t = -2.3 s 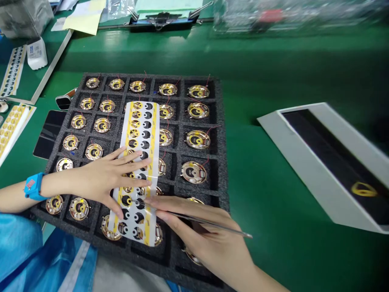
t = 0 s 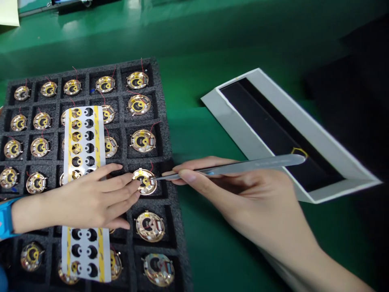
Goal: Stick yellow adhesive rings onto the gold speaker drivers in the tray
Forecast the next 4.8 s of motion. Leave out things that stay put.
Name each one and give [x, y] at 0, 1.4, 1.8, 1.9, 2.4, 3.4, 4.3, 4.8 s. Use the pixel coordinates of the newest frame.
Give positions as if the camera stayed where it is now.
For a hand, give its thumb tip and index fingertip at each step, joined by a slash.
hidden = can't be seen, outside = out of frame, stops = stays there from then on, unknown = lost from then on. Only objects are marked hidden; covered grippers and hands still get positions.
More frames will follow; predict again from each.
metal tweezers: [231, 168] [265, 174] [261, 242] [249, 274] outside outside outside [122, 242]
left hand: [133, 227]/[138, 195] [128, 229]/[138, 194] [127, 216]/[137, 190] [128, 222]/[136, 197] [122, 261]/[137, 237] [123, 261]/[138, 238] [96, 248]/[120, 208] [89, 239]/[98, 186]
right hand: [175, 170]/[174, 183] [203, 162]/[203, 164] [194, 217]/[190, 214] [182, 238]/[176, 239] [177, 273]/[165, 271] [171, 272]/[159, 269] [192, 258]/[187, 267] [95, 230]/[85, 229]

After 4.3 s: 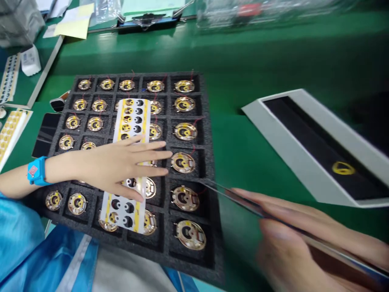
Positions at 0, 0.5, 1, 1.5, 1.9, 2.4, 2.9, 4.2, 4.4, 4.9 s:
metal tweezers: [292, 230] [174, 194] [182, 208] [242, 210] [296, 212] [303, 211] [306, 210] [314, 210] [314, 209] [316, 215]
yellow adhesive ring: hidden [120, 181] [119, 180] [155, 190] [188, 199] [190, 200] stops
left hand: [140, 203]/[166, 177] [126, 202]/[140, 161] [126, 203]/[139, 161] [144, 215]/[158, 177] [168, 231]/[180, 209] [177, 231]/[180, 211] [177, 233]/[180, 215] [177, 235]/[179, 217] [176, 235]/[179, 217] [177, 236]/[183, 215]
right hand: [242, 216]/[244, 207] [143, 187]/[135, 184] [147, 201]/[133, 199] unknown

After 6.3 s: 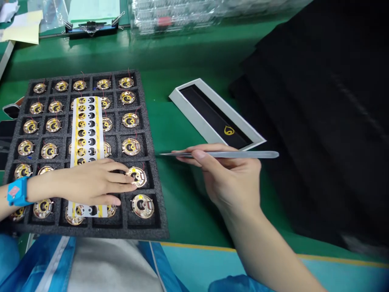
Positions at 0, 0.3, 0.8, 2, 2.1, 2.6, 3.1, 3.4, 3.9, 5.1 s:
metal tweezers: [219, 154] [198, 161] [209, 247] [188, 207] [160, 197] [114, 160] [116, 160] [113, 160] [112, 150] [112, 152]
left hand: [121, 205]/[136, 190] [95, 135]/[106, 136] [124, 191]/[130, 204] [111, 159]/[120, 168] [94, 152]/[105, 155] [82, 177]/[99, 153] [82, 176]/[101, 151] [81, 176]/[100, 151] [81, 176]/[100, 150] [85, 177]/[101, 151]
right hand: [191, 150]/[189, 151] [177, 161]/[174, 161] [171, 229]/[160, 226] [163, 203]/[160, 197] [132, 192]/[125, 188] [96, 163]/[92, 161] [99, 163]/[93, 161] [97, 162]/[92, 162] [94, 155]/[96, 156] [95, 158]/[98, 156]

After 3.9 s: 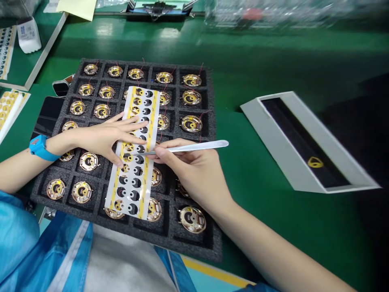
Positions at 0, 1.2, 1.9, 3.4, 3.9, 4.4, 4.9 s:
metal tweezers: [184, 148] [185, 151] [309, 227] [312, 228] [317, 230] [319, 233] [338, 245]
white and yellow sticker sheet: [135, 152] [138, 150] [144, 147] [156, 132] stops
yellow adhesive ring: [127, 158] [130, 158] [203, 214] [202, 219] stops
left hand: [119, 167]/[148, 145] [124, 170]/[148, 145] [131, 162]/[160, 126] [192, 246]/[188, 233] [181, 247]/[186, 230] [185, 252]/[185, 228] [179, 256]/[190, 230]
right hand: [153, 149]/[153, 150] [156, 153]/[156, 151] [276, 219]/[264, 217] [255, 219]/[240, 223] [250, 218]/[241, 223] [252, 221]/[243, 224] [258, 226]/[247, 226]

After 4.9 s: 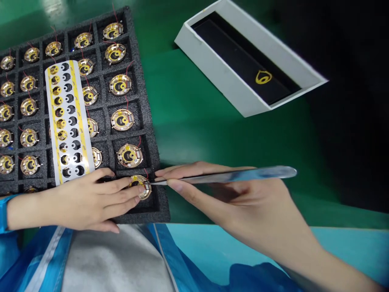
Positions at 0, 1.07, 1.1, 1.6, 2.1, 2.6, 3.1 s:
metal tweezers: [222, 177] [300, 190] [298, 188] [207, 104] [169, 45] outside outside
white and yellow sticker sheet: [67, 121] [67, 121] [67, 121] [67, 121] [82, 146] [85, 141] [50, 119]
black foam tray of gold speaker drivers: [65, 128] [65, 128] [65, 128] [65, 128] [57, 152] [58, 145] [35, 160]
yellow adhesive ring: [141, 186] [133, 182] [133, 181] [128, 172] stops
left hand: [123, 230]/[137, 201] [117, 234]/[135, 196] [117, 234]/[134, 196] [48, 123]/[52, 99] outside outside/[1, 97] outside/[28, 93]
right hand: [167, 181]/[161, 183] [242, 172]/[231, 171] [242, 171]/[230, 170] [185, 97]/[167, 117] [55, 97]/[57, 83] [55, 98]/[55, 89] outside

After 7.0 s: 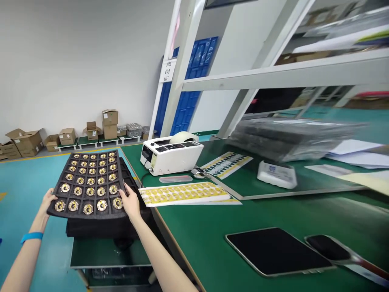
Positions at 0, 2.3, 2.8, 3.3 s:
metal tweezers: hidden outside [153, 252] [158, 225]
black foam tray of gold speaker drivers: [90, 182] [104, 186] stops
stack of black foam trays: [106, 225] [106, 225] [113, 225] [116, 223]
left hand: [56, 187]/[57, 186] [62, 204]/[62, 202] [76, 219]/[75, 214] [83, 219]/[81, 213]
right hand: [118, 187]/[120, 183] outside [146, 249]/[148, 246] [149, 223]/[148, 222]

